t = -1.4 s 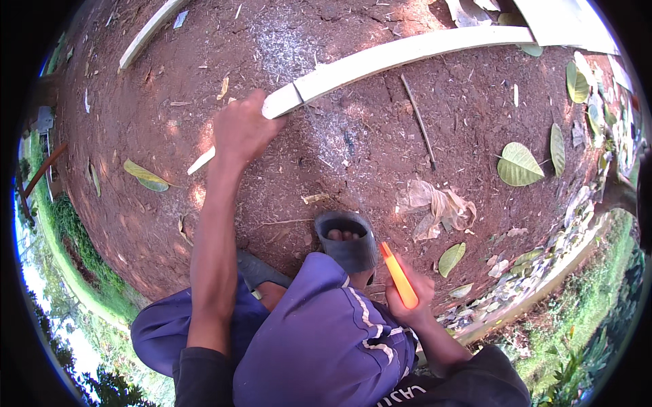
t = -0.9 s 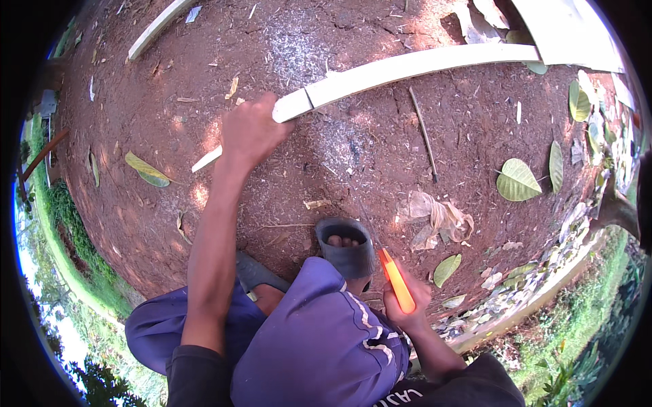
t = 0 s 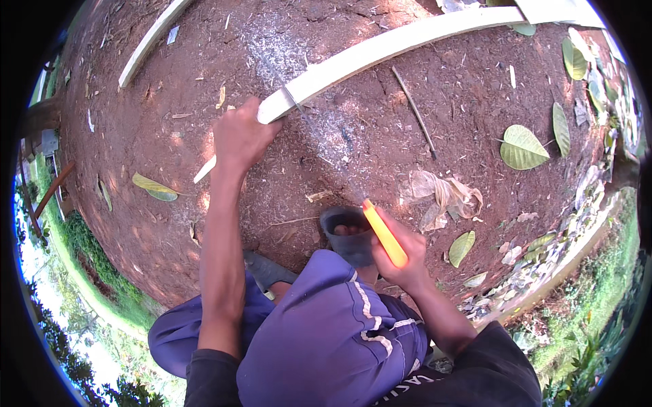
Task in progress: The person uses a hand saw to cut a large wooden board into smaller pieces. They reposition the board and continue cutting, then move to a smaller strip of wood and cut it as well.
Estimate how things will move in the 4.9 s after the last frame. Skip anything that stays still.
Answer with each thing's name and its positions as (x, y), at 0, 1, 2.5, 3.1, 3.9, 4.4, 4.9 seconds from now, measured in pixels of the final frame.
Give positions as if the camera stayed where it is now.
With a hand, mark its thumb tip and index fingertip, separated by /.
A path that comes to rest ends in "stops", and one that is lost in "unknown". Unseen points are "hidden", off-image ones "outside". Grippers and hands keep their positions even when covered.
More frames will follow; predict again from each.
hand saw with orange and yellow handle: (369, 209) (376, 219) (380, 218) (368, 204) (317, 110) (316, 113) (380, 201)
left hand: (280, 122)/(258, 119) (279, 110)/(260, 111) (283, 121)/(265, 119) (285, 117)/(265, 114) (287, 109)/(270, 109) (287, 113)/(270, 109) (290, 115)/(273, 112)
right hand: (371, 236)/(370, 204) (382, 241)/(382, 209) (384, 239)/(385, 207) (374, 227)/(375, 193) (341, 164)/(340, 128) (340, 167)/(339, 130) (393, 254)/(401, 222)

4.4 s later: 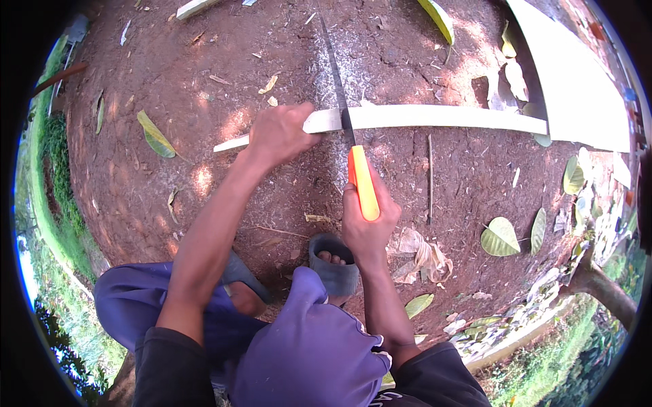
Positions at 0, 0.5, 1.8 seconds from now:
hand saw with orange and yellow handle: (356, 148) (374, 244) (359, 188)
right hand: (355, 203)/(369, 172) (370, 293)/(388, 267) (357, 232)/(368, 203)

